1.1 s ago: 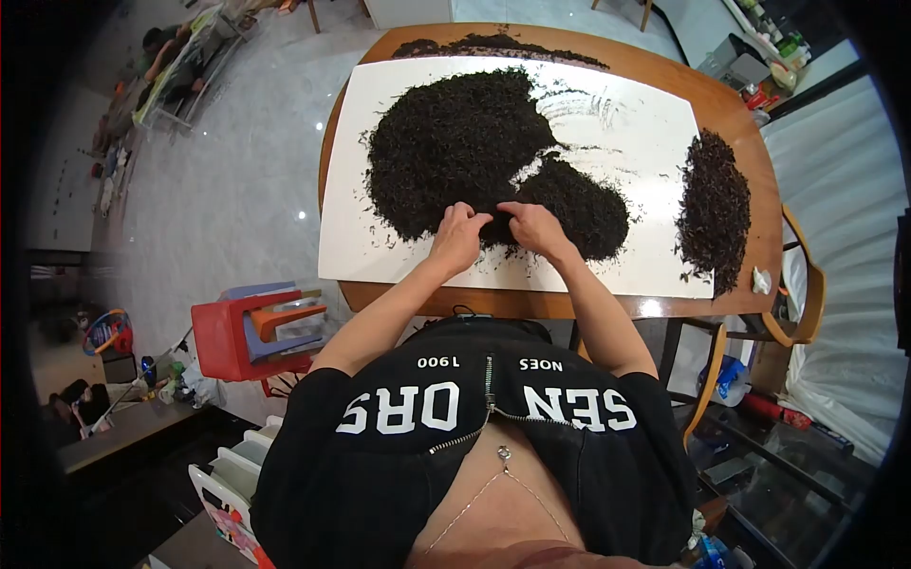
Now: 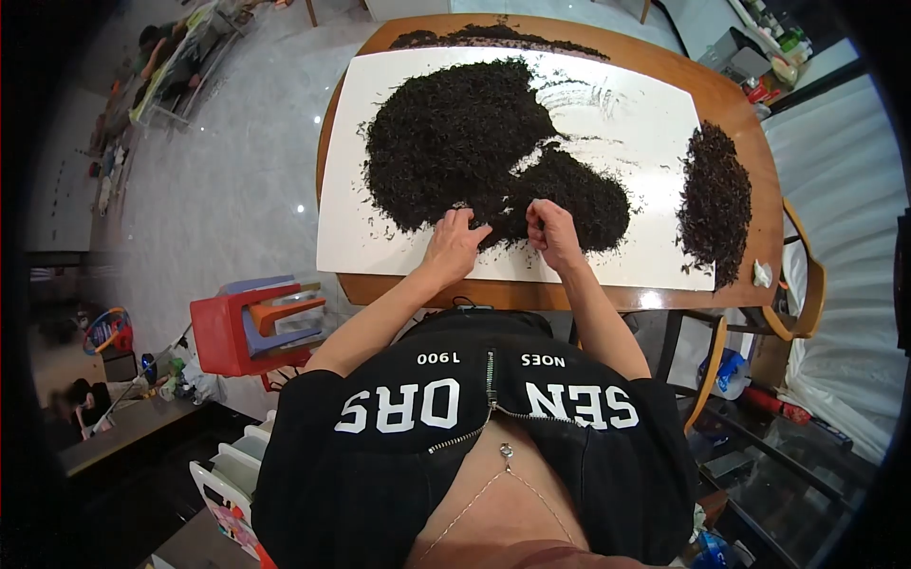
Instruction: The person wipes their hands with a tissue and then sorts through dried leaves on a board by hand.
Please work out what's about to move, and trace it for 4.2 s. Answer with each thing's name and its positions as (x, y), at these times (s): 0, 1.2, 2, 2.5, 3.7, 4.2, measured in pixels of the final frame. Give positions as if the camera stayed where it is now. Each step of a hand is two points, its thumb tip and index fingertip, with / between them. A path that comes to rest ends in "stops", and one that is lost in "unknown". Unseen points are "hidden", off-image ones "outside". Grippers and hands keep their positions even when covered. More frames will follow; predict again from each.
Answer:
small clump of dark dried leaves: (501, 223) (488, 229) (483, 231) (479, 233) (537, 190) (545, 167)
left hand: (466, 242)/(483, 225) (458, 232)/(468, 216) (445, 236)/(456, 220) (449, 243)/(464, 226) (430, 230)/(436, 219) (432, 232)/(437, 219)
right hand: (535, 211)/(522, 208) (516, 227)/(509, 217) (516, 232)/(514, 223) (500, 239)/(502, 231) (523, 206)/(525, 207) (528, 178)/(530, 180)

